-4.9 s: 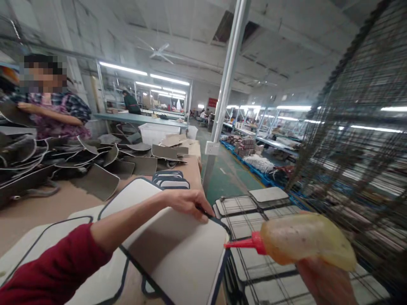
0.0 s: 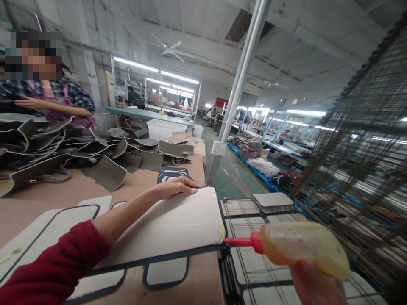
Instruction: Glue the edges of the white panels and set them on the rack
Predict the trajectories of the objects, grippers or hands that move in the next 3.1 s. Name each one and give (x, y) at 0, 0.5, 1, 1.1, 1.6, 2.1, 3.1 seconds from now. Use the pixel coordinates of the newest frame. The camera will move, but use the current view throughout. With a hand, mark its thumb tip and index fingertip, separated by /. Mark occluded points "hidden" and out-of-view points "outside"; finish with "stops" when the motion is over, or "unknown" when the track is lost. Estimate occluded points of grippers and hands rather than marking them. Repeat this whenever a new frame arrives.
glue squeeze bottle with red nozzle: (296, 245) (303, 227) (310, 223) (312, 221) (298, 213) (291, 222) (288, 236)
white panel with dark trim: (162, 229) (166, 231) (186, 235) (192, 236) (194, 237) (190, 240) (185, 245)
left hand: (200, 196)/(201, 197) (202, 193)/(202, 195) (200, 187)/(194, 188) (203, 193)/(195, 193) (205, 195)/(199, 196) (204, 193)/(195, 196) (204, 188)/(195, 191)
right hand: (293, 250)/(298, 230) (307, 229)/(315, 212) unknown

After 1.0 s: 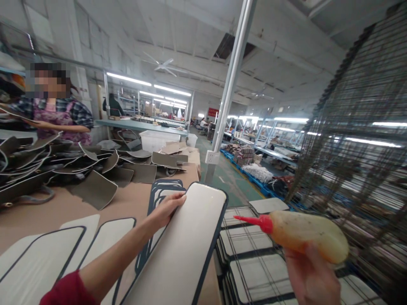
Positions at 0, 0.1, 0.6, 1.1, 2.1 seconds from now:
glue squeeze bottle with red nozzle: (303, 229) (304, 227) (290, 220) (285, 230) (284, 244)
white panel with dark trim: (181, 252) (187, 254) (190, 254) (186, 259) (181, 265)
left hand: (195, 200)/(188, 200) (197, 205)/(190, 206) (200, 208)/(194, 209) (199, 206)/(190, 209) (199, 200)/(190, 203)

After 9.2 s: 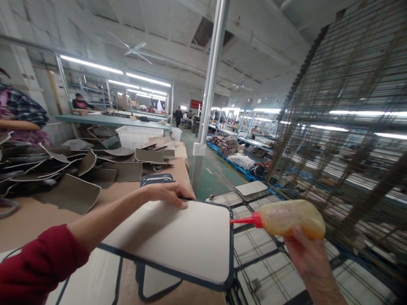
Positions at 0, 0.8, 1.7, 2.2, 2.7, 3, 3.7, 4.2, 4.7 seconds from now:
glue squeeze bottle with red nozzle: (289, 219) (293, 234) (289, 238) (291, 242) (292, 245) (288, 245) (284, 239) (278, 237) (268, 236)
white panel with dark trim: (175, 238) (174, 241) (170, 232) (166, 226) (165, 229) (167, 233) (173, 238) (176, 239) (178, 239)
left hand: (187, 208)/(191, 201) (188, 214)/(194, 215) (185, 208)/(191, 209) (182, 205)/(187, 206) (183, 205)/(188, 207) (184, 206)/(188, 207) stops
right hand: (285, 222)/(295, 210) (292, 234)/(291, 213) (293, 242)/(290, 217) unknown

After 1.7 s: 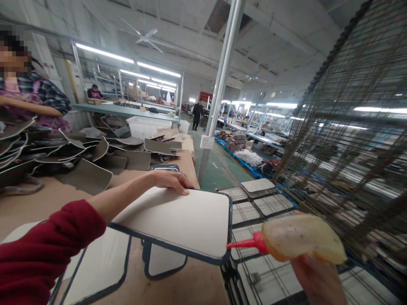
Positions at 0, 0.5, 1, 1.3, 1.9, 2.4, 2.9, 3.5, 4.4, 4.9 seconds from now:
glue squeeze bottle with red nozzle: (297, 238) (298, 242) (299, 246) (295, 244) (291, 238) (285, 235) (274, 234) (263, 234) (256, 241) (253, 246)
white panel with dark trim: (175, 220) (172, 214) (170, 217) (172, 220) (177, 226) (180, 227) (182, 227) (184, 225) (195, 213) (198, 206)
left hand: (191, 199)/(196, 200) (188, 195)/(192, 197) (189, 195)/(193, 198) (189, 196)/(193, 198) (188, 198)/(194, 200) (190, 201)/(196, 201) (191, 201)/(195, 201) (194, 195)/(196, 196) (203, 183)/(201, 184) (203, 179)/(201, 179)

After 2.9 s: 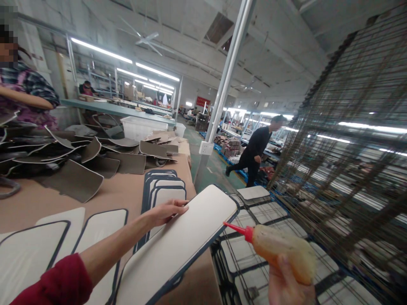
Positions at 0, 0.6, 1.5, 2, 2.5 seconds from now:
glue squeeze bottle with red nozzle: (280, 249) (269, 250) (262, 257) (258, 262) (261, 253)
white panel with dark trim: (181, 240) (184, 238) (194, 223) (197, 215) (196, 213)
left hand: (192, 212)/(195, 210) (196, 205)/(196, 206) (204, 192)/(202, 192) (204, 187)/(201, 187) (202, 186)/(198, 186)
right hand: (279, 247)/(287, 240) (269, 249)/(280, 242) (256, 260)/(269, 250) (251, 267)/(264, 252) (255, 256)/(264, 242)

